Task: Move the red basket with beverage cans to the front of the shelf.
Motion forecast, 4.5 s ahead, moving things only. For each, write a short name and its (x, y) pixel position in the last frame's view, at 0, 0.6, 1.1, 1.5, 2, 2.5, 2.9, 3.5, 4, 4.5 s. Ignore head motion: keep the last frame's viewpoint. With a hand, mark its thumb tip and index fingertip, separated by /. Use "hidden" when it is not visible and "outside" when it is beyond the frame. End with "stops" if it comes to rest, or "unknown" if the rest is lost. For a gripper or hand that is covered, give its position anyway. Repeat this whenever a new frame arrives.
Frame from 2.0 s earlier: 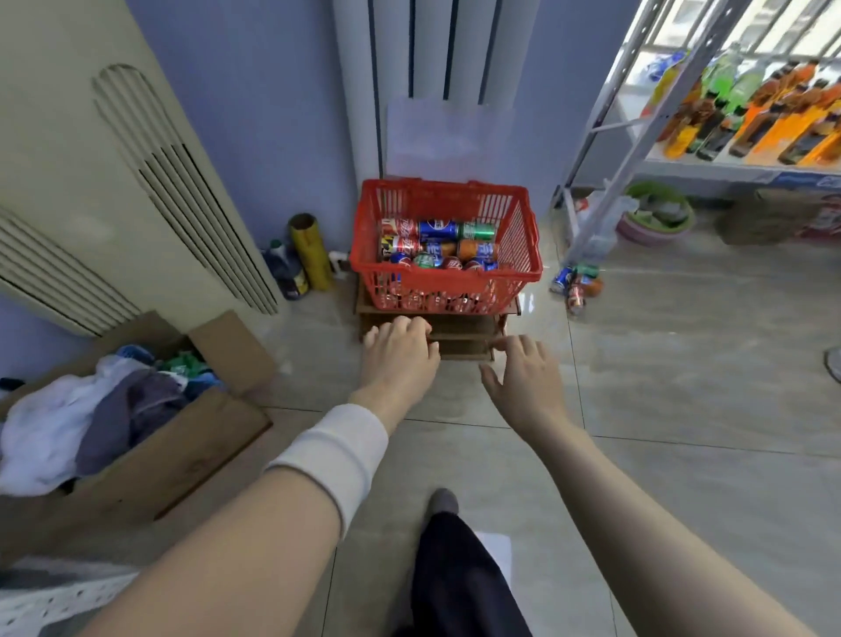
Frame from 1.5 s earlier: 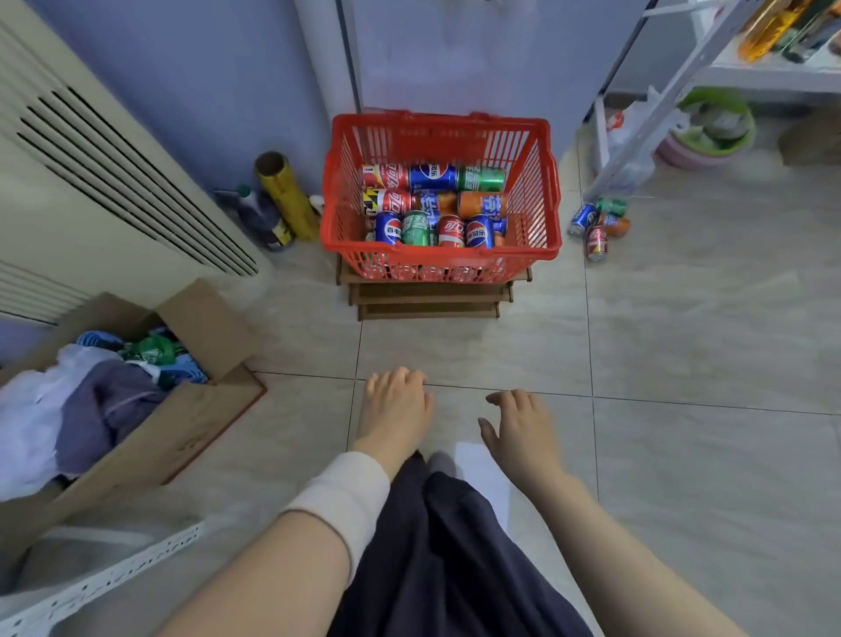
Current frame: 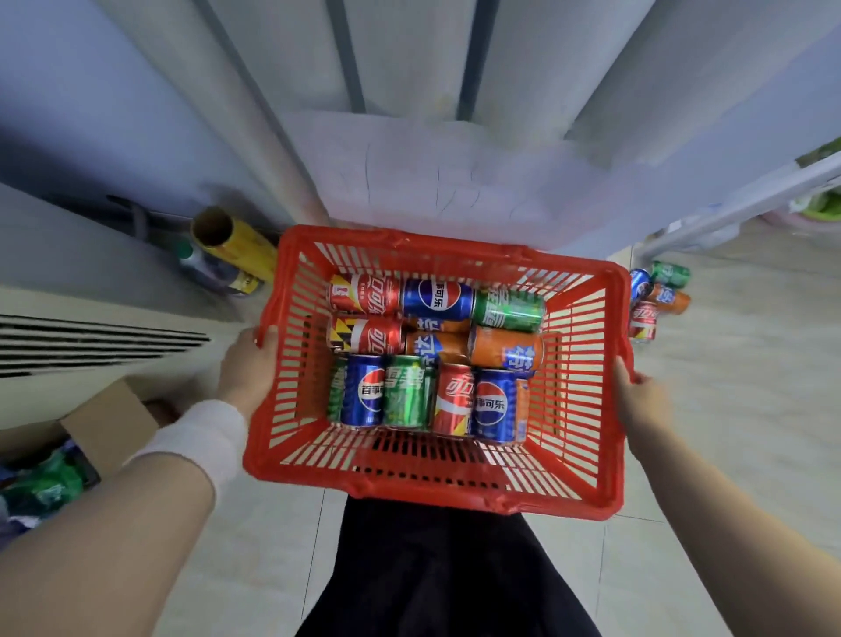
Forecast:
red plastic shopping basket: (440, 372) (442, 374) (506, 448) (646, 525) outside outside outside outside outside outside
left hand: (277, 319)/(277, 339) (281, 296)/(290, 335) (349, 307)/(348, 345) (564, 335)/(525, 359) outside/(807, 365) outside outside outside outside outside/(827, 302)
right hand: (611, 352)/(610, 381) (618, 339)/(599, 371) (740, 461)/(694, 488) outside/(839, 622) outside outside outside outside outside outside

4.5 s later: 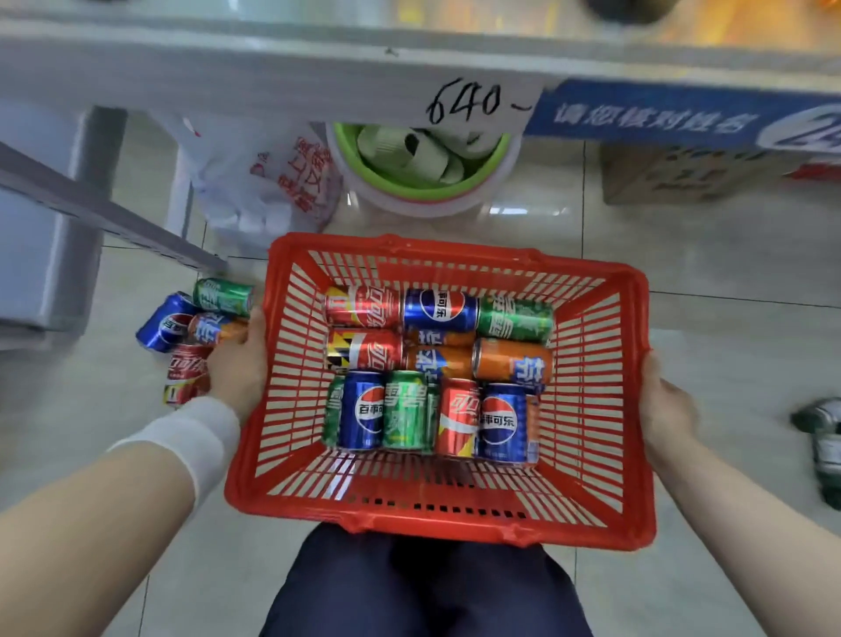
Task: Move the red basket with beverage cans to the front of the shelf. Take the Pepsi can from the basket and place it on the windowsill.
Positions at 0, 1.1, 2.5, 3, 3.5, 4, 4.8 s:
red plastic shopping basket: (447, 390) (444, 352) stops
blue Pepsi can: (363, 410) (363, 410) (367, 386) hidden hidden hidden hidden
blue Pepsi can: (503, 422) (503, 422) (504, 397) hidden hidden hidden hidden
left hand: (257, 298)/(274, 344) (287, 295)/(300, 319) (391, 388)/(365, 367) (226, 627)/(237, 439) unknown
right hand: (655, 349)/(625, 383) (620, 326)/(594, 358) (492, 392)/(526, 378) (598, 606)/(619, 455) unknown

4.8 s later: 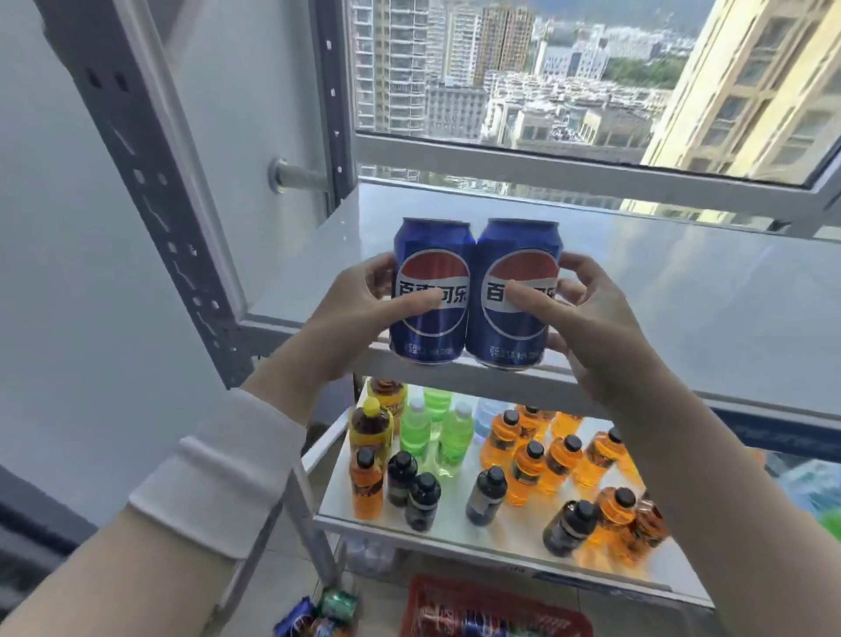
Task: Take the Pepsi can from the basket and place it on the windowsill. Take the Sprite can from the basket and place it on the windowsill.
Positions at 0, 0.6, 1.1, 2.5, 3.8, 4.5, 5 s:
blue Pepsi can: (431, 290) (400, 189) (390, 182) stops
blue Pepsi can: (514, 293) (451, 193) (436, 184) stops
left hand: (445, 303)/(437, 271) (403, 201)/(409, 171) (398, 194)/(400, 166) (407, 220)/(356, 167) outside/(514, 614) outside outside
right hand: (513, 292)/(532, 251) (438, 202)/(471, 171) (425, 196)/(454, 163) (451, 225)/(503, 192) outside outside outside/(532, 624)

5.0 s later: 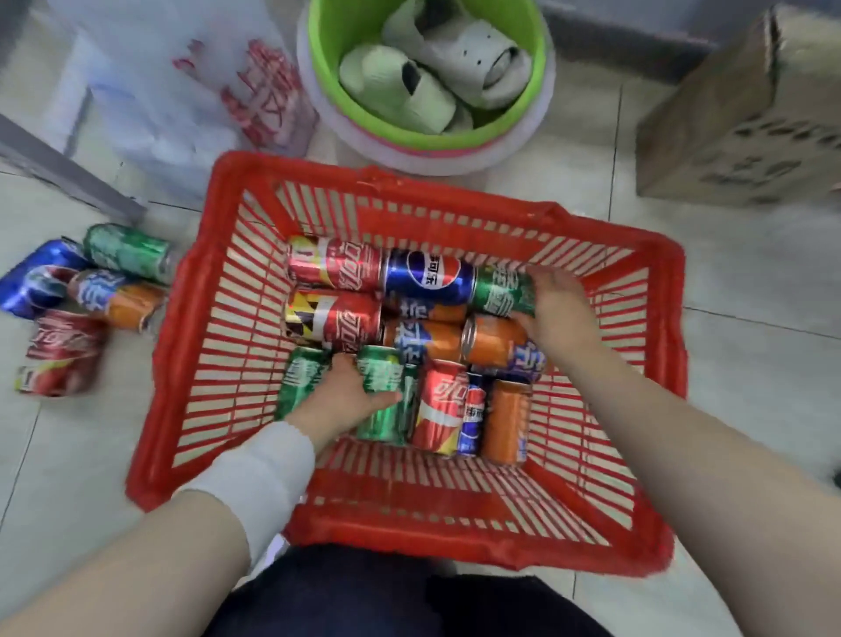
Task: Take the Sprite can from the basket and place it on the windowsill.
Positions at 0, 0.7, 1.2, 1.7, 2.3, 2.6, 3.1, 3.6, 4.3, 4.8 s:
green Sprite can: (378, 391) (379, 394) (397, 404) (439, 396) hidden hidden hidden hidden hidden hidden
green Sprite can: (505, 292) (501, 297) (543, 347) (564, 403) hidden hidden hidden hidden hidden hidden
left hand: (401, 394)/(345, 355) (401, 403)/(356, 366) (424, 415)/(368, 373) (483, 416)/(407, 339) unknown
right hand: (514, 315)/(529, 272) (502, 321)/(527, 275) (534, 349)/(537, 373) (554, 415)/(551, 394) unknown

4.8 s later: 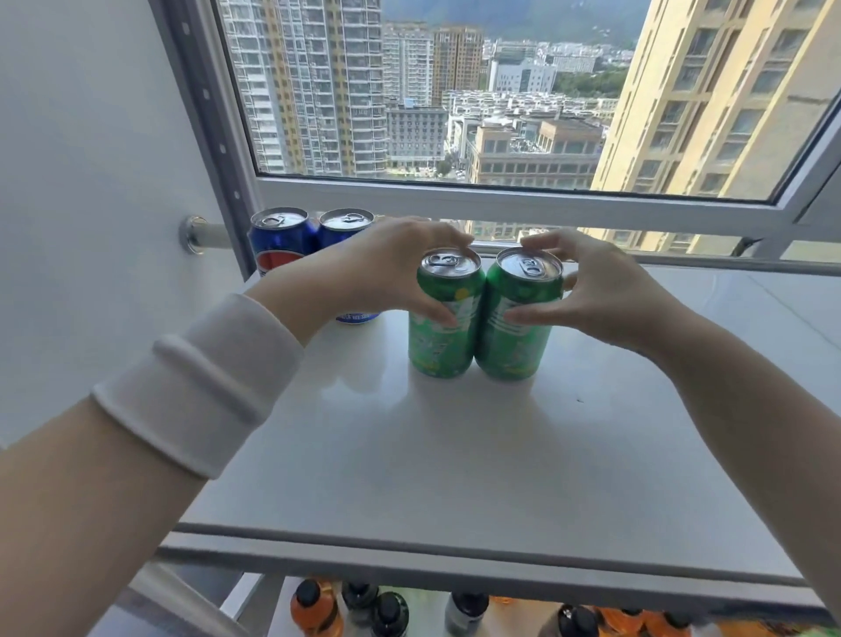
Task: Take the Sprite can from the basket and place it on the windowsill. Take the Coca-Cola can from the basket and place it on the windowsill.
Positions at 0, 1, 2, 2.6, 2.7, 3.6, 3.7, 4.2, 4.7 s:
green Sprite can: (445, 313) (414, 270) (414, 270) (429, 302) stops
green Sprite can: (519, 314) (476, 271) (474, 272) (490, 295) stops
left hand: (457, 319)/(477, 243) (432, 276)/(430, 218) (434, 273)/(429, 204) (524, 433)/(492, 324) (543, 516)/(510, 398) outside outside outside outside
right hand: (503, 316)/(515, 241) (460, 266)/(476, 209) (453, 266)/(487, 201) (550, 447)/(616, 339) (579, 539)/(643, 414) outside outside outside outside

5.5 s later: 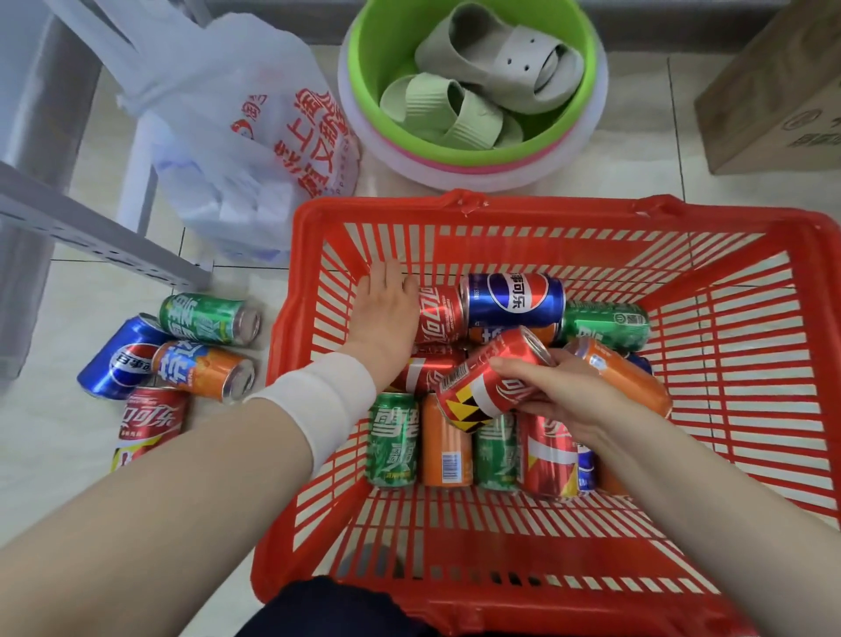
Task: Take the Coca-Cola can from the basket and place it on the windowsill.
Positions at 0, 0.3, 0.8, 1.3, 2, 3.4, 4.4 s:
red Coca-Cola can with yellow-black pattern: (494, 377) (535, 374) hidden hidden hidden hidden hidden
left hand: (406, 326)/(404, 268) (435, 373)/(400, 304) unknown
right hand: (487, 363)/(508, 355) (512, 363)/(544, 343) unknown

